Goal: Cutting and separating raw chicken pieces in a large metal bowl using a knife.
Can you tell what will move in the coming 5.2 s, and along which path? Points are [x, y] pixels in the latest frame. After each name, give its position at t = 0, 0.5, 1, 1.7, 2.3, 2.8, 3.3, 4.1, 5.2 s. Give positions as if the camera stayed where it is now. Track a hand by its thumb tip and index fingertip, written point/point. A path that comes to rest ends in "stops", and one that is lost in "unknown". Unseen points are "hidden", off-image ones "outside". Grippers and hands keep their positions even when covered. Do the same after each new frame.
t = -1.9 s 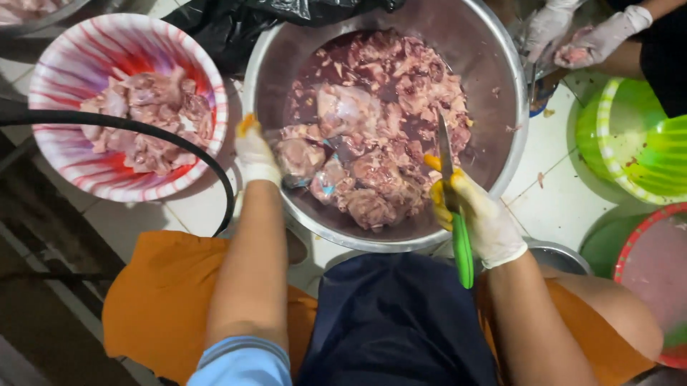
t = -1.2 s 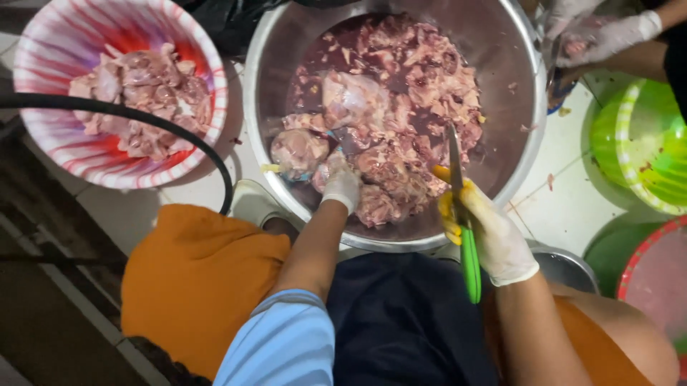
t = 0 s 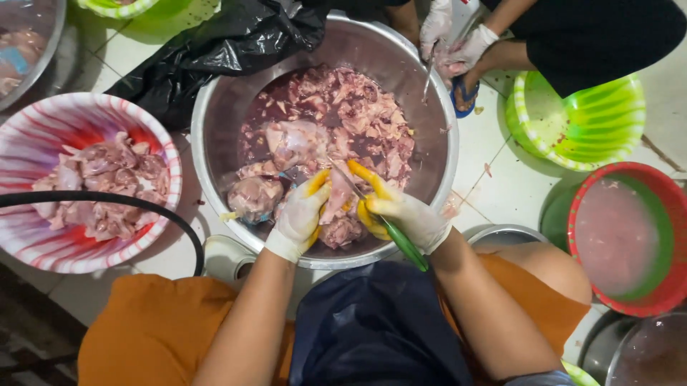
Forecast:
green-handled knife: [378, 214] [375, 215] [384, 220] [392, 199] [391, 211] [373, 221] [379, 205] [362, 223] [385, 215]
raw chicken drumstick: [337, 193] [344, 185] [341, 174] [342, 180] [343, 177] [335, 176] [334, 176] [321, 178] [324, 191]
left hand: [326, 183]/[325, 168] [341, 201]/[339, 183] [326, 186]/[326, 195] [324, 180]/[330, 195] [326, 186]/[337, 177] [346, 190]/[327, 162] [339, 177]/[333, 166] [302, 170]/[326, 176] [313, 177]/[339, 191]
right hand: [366, 204]/[350, 168] [365, 200]/[356, 180] [363, 205]/[356, 175] [384, 181]/[374, 166] [376, 187]/[366, 163] [359, 206]/[351, 174] [371, 187]/[359, 169] [349, 219]/[341, 181] [368, 194]/[355, 168]

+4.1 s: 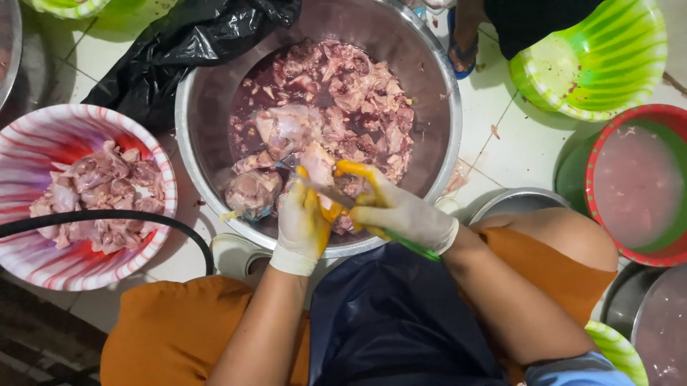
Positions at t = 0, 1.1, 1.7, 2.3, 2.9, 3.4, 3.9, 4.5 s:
green-handled knife: [367, 216] [391, 204] [397, 186] [392, 185] [398, 185] [396, 184] [397, 184] [377, 216]
raw chicken drumstick: [318, 172] [323, 184] [286, 180] hidden hidden hidden hidden hidden
left hand: [296, 164]/[323, 168] [309, 171]/[339, 182] [268, 171]/[290, 189] [302, 191]/[301, 187] [335, 210]/[335, 197] [331, 217]/[333, 210] [317, 216]/[314, 210] [330, 193]/[331, 189]
right hand: [353, 214]/[339, 173] [370, 184]/[352, 156] [388, 165]/[375, 140] [386, 167]/[375, 147] [392, 173]/[378, 150] [389, 173]/[374, 151] [389, 170]/[375, 149] [356, 206]/[348, 183]

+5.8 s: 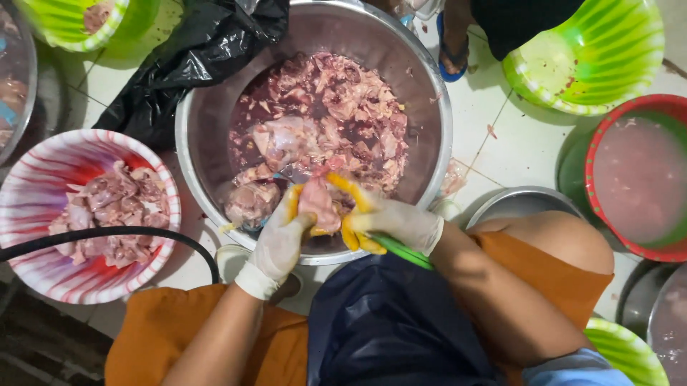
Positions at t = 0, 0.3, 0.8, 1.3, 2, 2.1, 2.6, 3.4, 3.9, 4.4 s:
green-handled knife: [363, 227] [365, 216] [354, 214] [357, 223] [354, 220] [352, 220] [347, 214] [369, 212] [347, 212] [347, 210]
thin pink chicken piece: [318, 204] [327, 211] [323, 209] [317, 223] [326, 220] [326, 220] [321, 201] [311, 210] [311, 226] [315, 227]
left hand: [313, 214]/[314, 183] [320, 227]/[324, 194] [321, 206]/[325, 197] [304, 202]/[311, 202] [332, 208]/[336, 191] [330, 211]/[338, 196] [321, 204]/[332, 195] [309, 190]/[317, 197] [311, 196]/[308, 218] [317, 200]/[312, 222]
right hand: [348, 226]/[326, 182] [354, 204]/[338, 186] [347, 206]/[331, 190] [349, 219]/[325, 184] [338, 209]/[325, 188] [335, 214]/[323, 191] [329, 209]/[323, 187] [350, 184]/[338, 165] [332, 206]/[324, 173] [323, 203]/[317, 173]

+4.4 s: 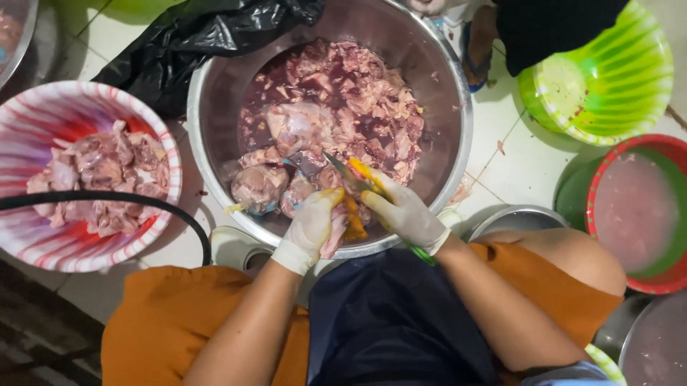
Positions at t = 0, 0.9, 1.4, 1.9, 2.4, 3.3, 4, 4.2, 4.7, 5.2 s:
green-handled knife: [376, 206] [401, 198] [390, 228] [400, 225] [566, 135] [506, 165] [470, 164] [444, 232] [379, 234] [386, 238]
thin pink chicken piece: [337, 220] [337, 206] [342, 188] [363, 183] [544, 128] [573, 89] stops
raw chicken piece with skin: hidden hidden hidden hidden hidden hidden [355, 157] [347, 172] [332, 189] [338, 186]
left hand: [338, 192]/[332, 214] [319, 183]/[311, 210] [325, 174]/[324, 167] [343, 178]/[342, 166] [345, 189]/[350, 172] [348, 187]/[341, 173] [346, 156]/[340, 136] [338, 182]/[323, 140] [342, 198]/[315, 163] [346, 197]/[324, 167]
right hand: [353, 196]/[349, 163] [386, 173]/[390, 157] [379, 207]/[362, 179] [389, 195]/[384, 210] [545, 149]/[555, 121] [493, 169]/[498, 169] [461, 178]/[448, 152] [422, 213]/[401, 155] [364, 221]/[352, 185] [367, 218]/[357, 182]

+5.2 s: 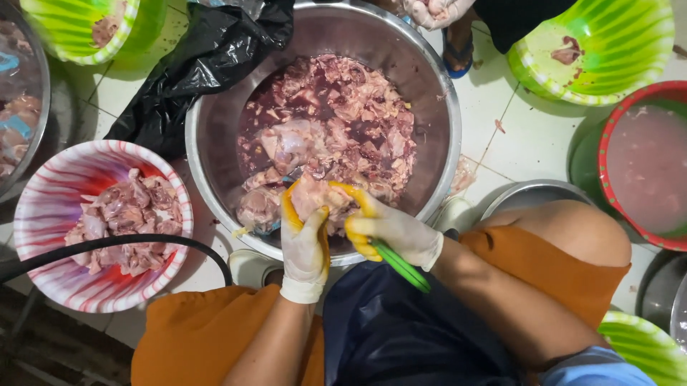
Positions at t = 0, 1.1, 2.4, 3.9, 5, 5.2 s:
green-handled knife: [370, 239] [365, 233] [373, 230] [332, 264] [321, 263] [331, 262]
raw chicken piece with skin: [318, 197] [321, 202] [284, 236] [304, 267] [294, 264] [308, 264]
left hand: [328, 206]/[302, 182] [327, 210]/[301, 186] [285, 234]/[276, 224] [300, 263]/[298, 267] [284, 263]/[288, 269] [298, 265]/[291, 269]
right hand: [348, 223]/[334, 190] [352, 228]/[333, 194] [353, 220]/[352, 210] [325, 266]/[315, 265] [307, 266]/[299, 263] [330, 265]/[320, 263]

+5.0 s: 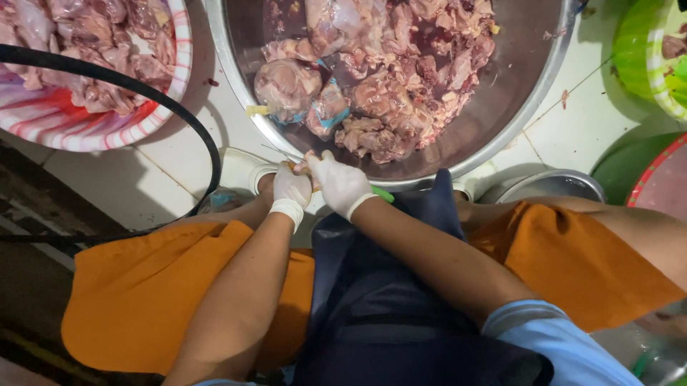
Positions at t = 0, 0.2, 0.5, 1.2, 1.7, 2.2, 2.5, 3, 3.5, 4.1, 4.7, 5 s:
green-handled knife: [341, 178] [353, 181] [376, 188] [450, 181] [465, 174] [470, 141] [481, 129] [480, 147] [473, 187] [457, 165] [438, 153] [440, 153]
raw chicken piece with skin: [308, 168] [317, 172] [318, 172] [363, 149] [436, 135] [451, 124] [452, 129] [407, 110] [441, 123] [431, 132] [419, 124] [415, 119]
left hand: [296, 163]/[297, 170] [306, 169]/[297, 171] [303, 171]/[296, 171] [358, 155]/[356, 140] [434, 146]/[437, 115] [434, 135]/[435, 119] [449, 132]/[445, 118] [416, 117]/[401, 93] [421, 130]/[411, 105] [438, 158]/[436, 140] [402, 146]/[391, 147] [407, 147]/[397, 146]
right hand: [324, 176]/[316, 169] [350, 184]/[340, 178] [378, 192]/[363, 187] [446, 161]/[422, 145] [452, 172]/[444, 149] [461, 127]/[452, 118] [482, 107]/[477, 112] [493, 107]/[489, 110] [475, 180]/[468, 114] [450, 180]/[447, 138] [428, 159]/[434, 124] [432, 144]/[432, 116]

